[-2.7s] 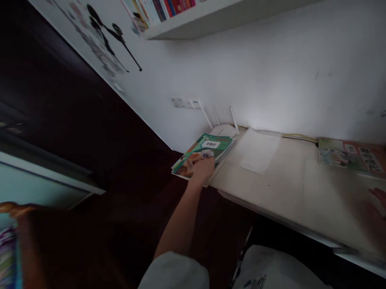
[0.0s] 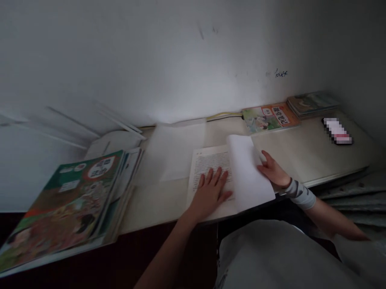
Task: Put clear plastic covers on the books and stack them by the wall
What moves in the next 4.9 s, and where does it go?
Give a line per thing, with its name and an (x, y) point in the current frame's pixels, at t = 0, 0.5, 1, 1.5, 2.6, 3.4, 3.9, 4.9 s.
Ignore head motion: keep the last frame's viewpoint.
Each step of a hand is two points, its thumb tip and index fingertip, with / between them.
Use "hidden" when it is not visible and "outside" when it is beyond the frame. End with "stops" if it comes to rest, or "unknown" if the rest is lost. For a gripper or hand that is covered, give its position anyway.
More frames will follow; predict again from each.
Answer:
green biology textbook with monkeys on the cover: (230, 175) (228, 180) (233, 180) (232, 181) (230, 182) (230, 184) (232, 182) (234, 179)
left hand: (229, 189)/(226, 172) (263, 183)/(260, 167) (267, 184)/(265, 166) (267, 185)/(265, 166) (267, 184)/(266, 165) (267, 183)/(264, 164) (278, 180)/(271, 162) (267, 162)/(258, 147)
right hand: (257, 167)/(256, 155) (267, 169)/(266, 157) (275, 170)/(279, 158) (281, 169)/(278, 160) (283, 192)/(280, 174) (286, 184)/(285, 185) (285, 184)/(285, 186) (266, 163)/(269, 146)

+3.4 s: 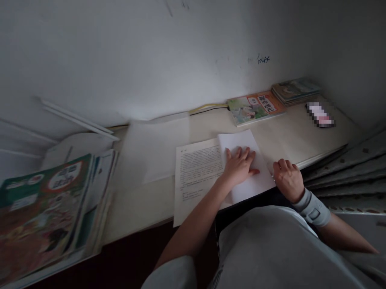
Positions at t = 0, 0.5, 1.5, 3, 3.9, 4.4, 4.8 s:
green biology textbook with monkeys on the cover: (221, 175) (223, 174) (225, 171) (231, 170) (238, 163) (236, 150) (237, 150)
clear plastic book cover: (280, 153) (281, 150) (278, 149) (274, 147) (263, 129) (234, 110) (224, 106)
left hand: (258, 170)/(254, 153) (269, 166)/(260, 151) (257, 151)/(246, 138) (242, 131)/(238, 132) (221, 120)/(216, 127) (211, 142)/(209, 138) (198, 139)/(197, 148)
right hand: (276, 169)/(275, 170) (276, 169)/(276, 171) (255, 151)/(257, 135) (260, 139)/(264, 125) (277, 147)/(272, 146) (262, 130)/(263, 133) (260, 123)/(260, 131)

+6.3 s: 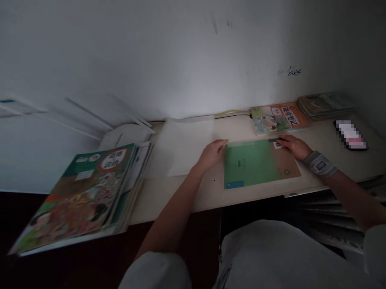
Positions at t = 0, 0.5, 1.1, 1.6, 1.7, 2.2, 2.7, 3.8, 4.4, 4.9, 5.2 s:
clear plastic book cover: (255, 140) (257, 142) (259, 123) (256, 119) (257, 119) (255, 126) (256, 125) (260, 121) (257, 128) (260, 128) (261, 125)
left hand: (224, 147)/(230, 143) (227, 148)/(231, 147) (226, 163)/(231, 158) (232, 143)/(228, 148) (231, 143)/(226, 149) (225, 147)/(223, 141) (230, 141)/(228, 146) (225, 141)/(225, 147) (224, 148)/(225, 150) (223, 141)/(221, 141) (228, 148)/(226, 149)
right hand: (283, 145)/(275, 141) (287, 148)/(279, 145) (289, 138)/(296, 147) (287, 137)/(291, 142) (285, 140)/(290, 145) (285, 140)/(288, 134) unknown

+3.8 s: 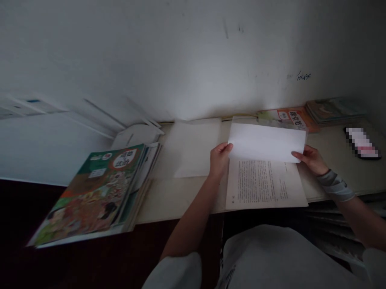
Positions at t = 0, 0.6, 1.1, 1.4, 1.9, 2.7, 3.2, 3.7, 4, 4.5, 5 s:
green biology textbook with monkeys on the cover: (266, 166) (266, 168) (267, 171) (268, 169) (266, 168) (260, 166) (263, 179) (264, 181) (265, 178) (268, 159) (275, 161)
clear plastic book cover: (267, 126) (265, 133) (267, 133) (268, 130) (263, 129) (255, 126) (258, 153) (261, 159) (260, 157) (268, 181) (269, 150)
left hand: (232, 145)/(231, 151) (231, 152)/(232, 154) (230, 145)/(227, 145) (234, 152)/(232, 153) (233, 149)/(225, 160) (233, 152)/(229, 153) (228, 176)/(230, 173) (228, 184)/(235, 180) (229, 178)/(238, 175) (249, 150)/(260, 159) (254, 151)/(254, 151)
right hand: (293, 154)/(292, 149) (288, 149)/(291, 146) (291, 156)/(292, 153) (292, 154)/(293, 150) (294, 153)/(295, 154) (290, 153)/(293, 156) (298, 160)/(291, 160) unknown

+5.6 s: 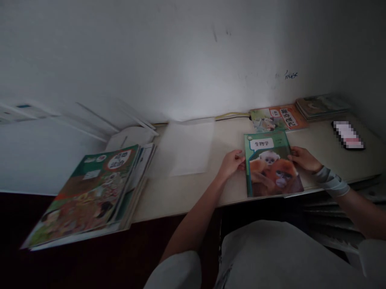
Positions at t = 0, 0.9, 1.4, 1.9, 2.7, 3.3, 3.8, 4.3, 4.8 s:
green biology textbook with monkeys on the cover: (271, 164) (277, 170) (277, 170) (277, 169) (254, 174) (263, 170) (256, 172) (257, 174) (260, 176)
clear plastic book cover: (275, 165) (287, 176) (289, 176) (290, 170) (230, 183) (243, 174) (221, 175) (208, 182) (206, 185)
left hand: (245, 157)/(244, 151) (260, 171)/(252, 156) (260, 170)/(253, 156) (260, 171)/(254, 157) (209, 171)/(207, 170) (242, 158)/(244, 161) (213, 164)/(211, 168) (192, 175)/(190, 170) (194, 179)/(202, 170)
right hand: (287, 157)/(283, 154) (293, 163)/(293, 155) (292, 161)/(291, 156) (294, 160)/(292, 153) (222, 179)/(216, 162) (240, 170)/(234, 147) (245, 139)/(246, 132) (234, 146)/(234, 141) (230, 176)/(221, 165)

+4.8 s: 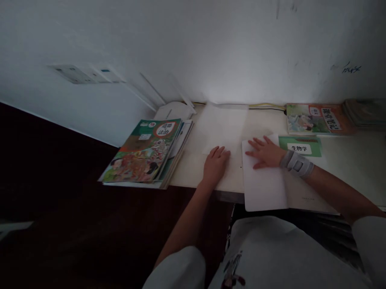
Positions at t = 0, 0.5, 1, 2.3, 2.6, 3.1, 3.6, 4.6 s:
green biology textbook with monkeys on the cover: (285, 174) (293, 176) (297, 176) (292, 170) (293, 165) (294, 168) (301, 168) (299, 166)
clear plastic book cover: (231, 169) (235, 169) (243, 170) (246, 167) (246, 166) (245, 166) (248, 167) (239, 172)
left hand: (222, 160)/(230, 154) (229, 157)/(233, 152) (252, 159)/(247, 147) (248, 158)/(252, 151) (248, 159)/(253, 151) (252, 162)/(261, 154) (255, 165)/(264, 158) (258, 169)/(258, 173)
right hand: (256, 166)/(248, 153) (257, 172)/(253, 154) (261, 179)/(254, 156) (271, 204)/(257, 190) (260, 195)/(255, 189) (258, 193)/(253, 186) (267, 190)/(260, 181) (274, 186)/(269, 172)

